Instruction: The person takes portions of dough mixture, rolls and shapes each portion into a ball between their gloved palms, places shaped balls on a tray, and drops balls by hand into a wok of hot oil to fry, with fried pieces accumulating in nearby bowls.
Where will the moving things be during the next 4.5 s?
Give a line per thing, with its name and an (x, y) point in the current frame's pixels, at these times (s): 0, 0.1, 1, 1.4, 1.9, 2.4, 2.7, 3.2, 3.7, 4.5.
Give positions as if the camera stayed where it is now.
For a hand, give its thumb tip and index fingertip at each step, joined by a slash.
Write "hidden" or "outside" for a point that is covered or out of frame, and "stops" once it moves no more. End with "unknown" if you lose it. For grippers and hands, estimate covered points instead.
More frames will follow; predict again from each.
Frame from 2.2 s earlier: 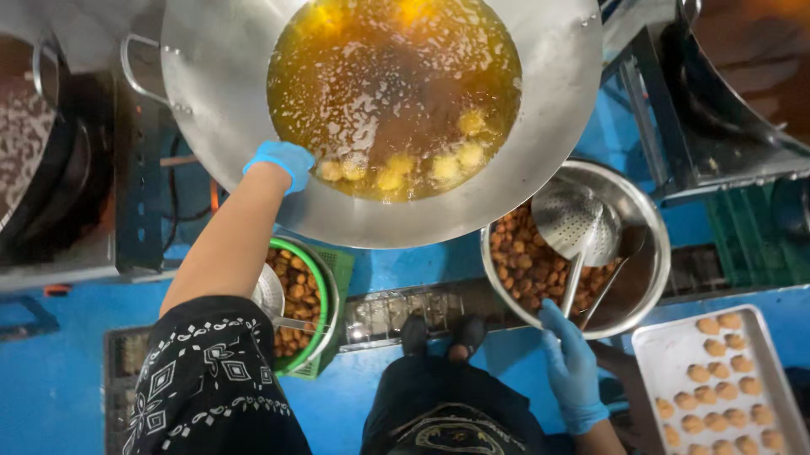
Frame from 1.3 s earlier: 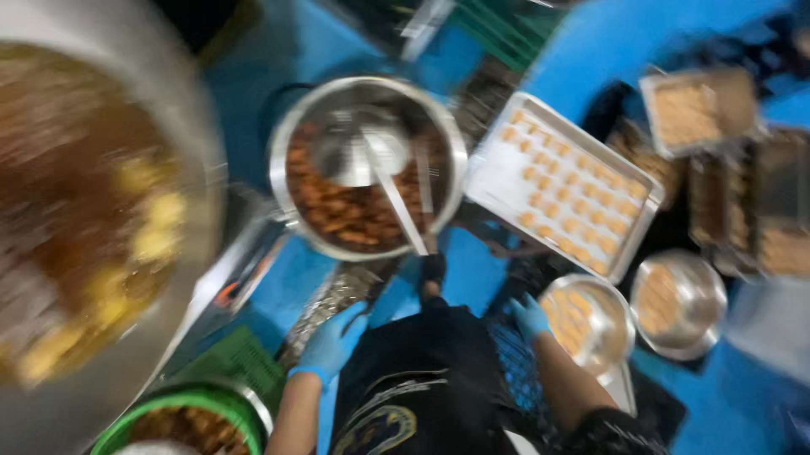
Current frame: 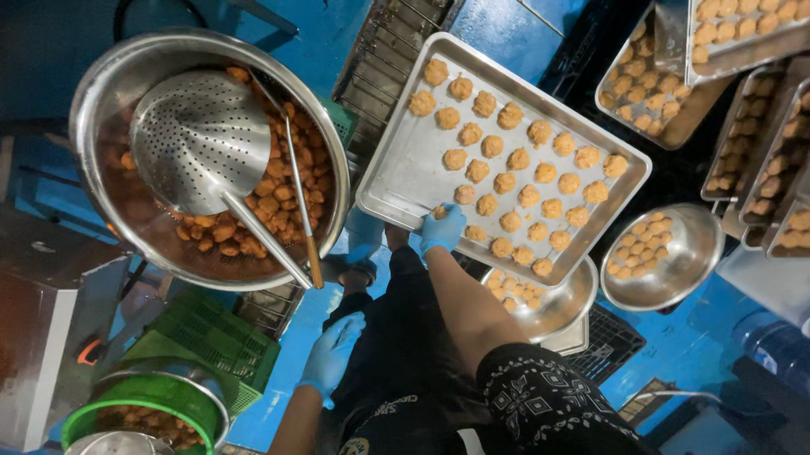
tan dough ball: (440, 212) (436, 211) (245, 381) outside outside outside outside outside outside outside
left hand: (362, 317)/(367, 307) (364, 303)/(376, 295) (261, 302)/(275, 229) (141, 390)/(135, 313) outside/(16, 422) outside outside outside outside outside
right hand: (427, 202)/(450, 192) (422, 195)/(443, 187) (309, 357)/(282, 283) (262, 422)/(181, 361) outside/(90, 446) outside outside outside outside outside

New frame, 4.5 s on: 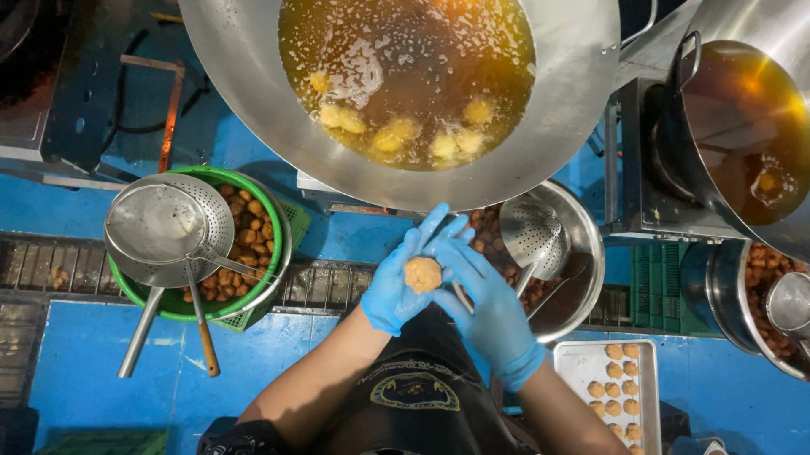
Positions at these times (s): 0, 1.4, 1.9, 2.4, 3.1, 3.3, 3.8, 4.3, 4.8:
tan dough ball: (423, 274) (395, 161) hidden hidden hidden hidden hidden hidden hidden
tan dough ball: (587, 412) (587, 412) (587, 412) (587, 412) (582, 418) (583, 415) (579, 401) (590, 398) (642, 387)
left hand: (411, 229)/(448, 208) (431, 117)/(441, 138) (465, 166)/(471, 156) (409, 317)/(406, 312) (456, 376)/(449, 376) (472, 395)/(466, 394) (495, 393)/(489, 391) (557, 391)/(548, 399) (604, 343)/(633, 367)
right hand: (433, 297)/(441, 249) (522, 296)/(538, 259) (526, 346)/(545, 325) (516, 442)/(515, 435) (576, 407)/(584, 417) (570, 401)/(581, 415) (567, 390)/(576, 396) (580, 379)/(577, 374) (647, 408)/(655, 377)

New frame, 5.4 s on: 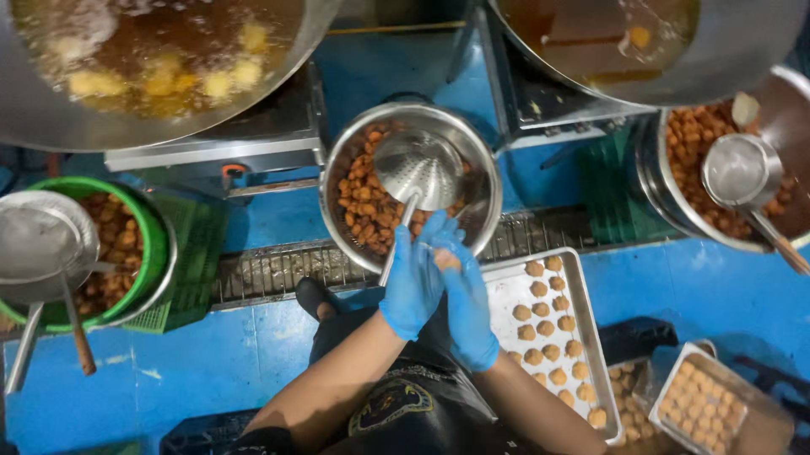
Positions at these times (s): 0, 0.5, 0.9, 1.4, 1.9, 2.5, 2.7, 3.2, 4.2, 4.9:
tan dough ball: (445, 259) (398, 278) (399, 271) (393, 273) (396, 283) (385, 284) (368, 270) (315, 224) (304, 58) hidden
left hand: (405, 228)/(444, 220) (398, 249)/(421, 201) (366, 227)/(424, 200) (351, 226)/(434, 207) (357, 228)/(428, 228) (347, 226)/(430, 226) (345, 216)/(411, 218) (316, 191)/(369, 178) outside (410, 272)/(417, 281)
right hand: (442, 273)/(440, 240) (412, 296)/(416, 240) (395, 316)/(416, 248) (394, 298)/(389, 245) (403, 313)/(383, 256) (386, 313)/(359, 264) (376, 299)/(351, 246) (319, 252)/(311, 195) (432, 298)/(453, 273) (500, 346)/(512, 348)

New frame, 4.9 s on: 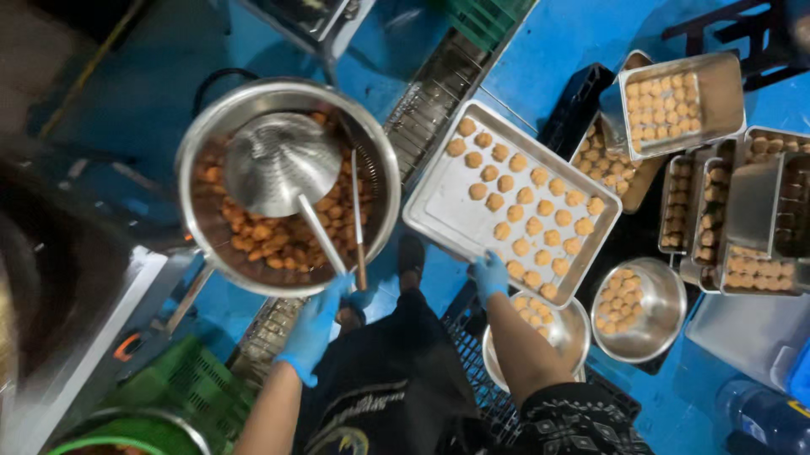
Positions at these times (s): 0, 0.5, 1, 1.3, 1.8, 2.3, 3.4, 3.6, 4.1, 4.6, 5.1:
tan dough ball: (456, 148) (452, 146) (446, 152) (442, 155) (444, 185) (415, 222) (339, 278) (339, 286) (328, 291) (323, 296) (260, 337)
left hand: (335, 287)/(352, 279) (347, 325)/(355, 325) (380, 300)/(389, 300) (399, 278)/(405, 283) (399, 205)/(424, 210) (386, 200)/(420, 177) (285, 265)/(299, 194) (300, 272)/(303, 199) (266, 281)/(291, 198) (258, 282)/(283, 199) (201, 330)/(214, 245)
right hand: (471, 242)/(481, 230) (447, 154)/(450, 125) (438, 155)/(442, 138) (433, 159)/(437, 139) (442, 181)/(429, 175) (428, 237)/(416, 188) (359, 288)/(321, 257) (371, 289)/(330, 250) (367, 309)/(319, 266) (355, 312)/(309, 254) (322, 347)/(259, 308)

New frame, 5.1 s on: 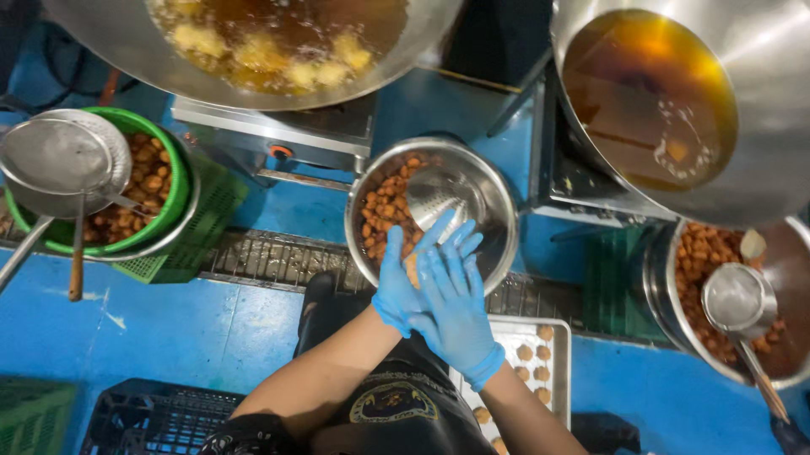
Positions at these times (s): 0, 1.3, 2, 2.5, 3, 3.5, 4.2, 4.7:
tan dough ball: (414, 268) (406, 64) hidden hidden hidden hidden hidden hidden
tan dough ball: (545, 332) (545, 332) (545, 332) (545, 332) (553, 344) (543, 338) (519, 340) (479, 315)
left hand: (389, 225)/(452, 213) (426, 31)/outside (444, 270)/(449, 267) (386, 295)/(375, 303) (415, 338)/(410, 339) (417, 332)/(412, 330) (464, 335)/(458, 343) (497, 287)/(520, 289)
right hand: (410, 315)/(432, 259) (449, 335)/(477, 324) (492, 396)/(500, 409) (490, 385)/(491, 389) (553, 338)/(584, 342) (547, 330)/(565, 330) (523, 326)/(527, 326) (533, 335)/(528, 321)

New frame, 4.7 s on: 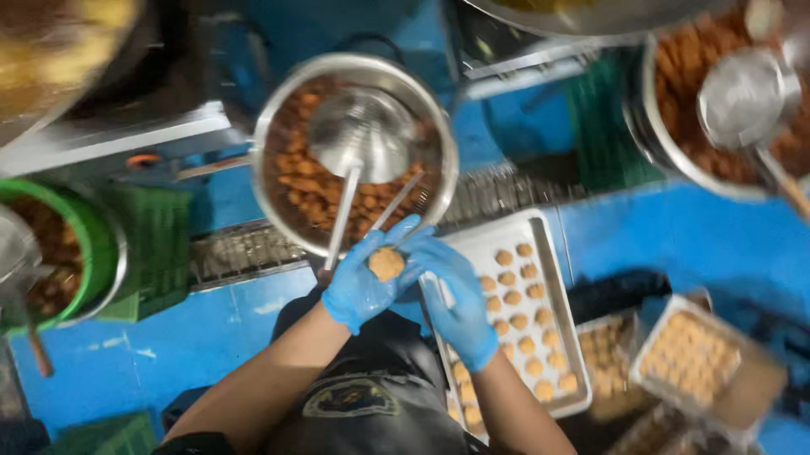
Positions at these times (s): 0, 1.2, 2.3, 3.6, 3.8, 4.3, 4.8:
tan dough ball: (386, 263) (119, 212) (104, 195) (19, 96) (51, 137) hidden hidden
left hand: (379, 232)/(418, 217) (20, 179)/(82, 122) (1, 131)/(82, 118) outside/(19, 31) outside/(21, 50) outside (252, 234)/(255, 242)
right hand: (415, 282)/(407, 267) (56, 256)/outside (12, 229)/outside (46, 218)/(127, 143) (117, 234)/(189, 171) (357, 305)/(383, 302) (425, 313)/(430, 310)

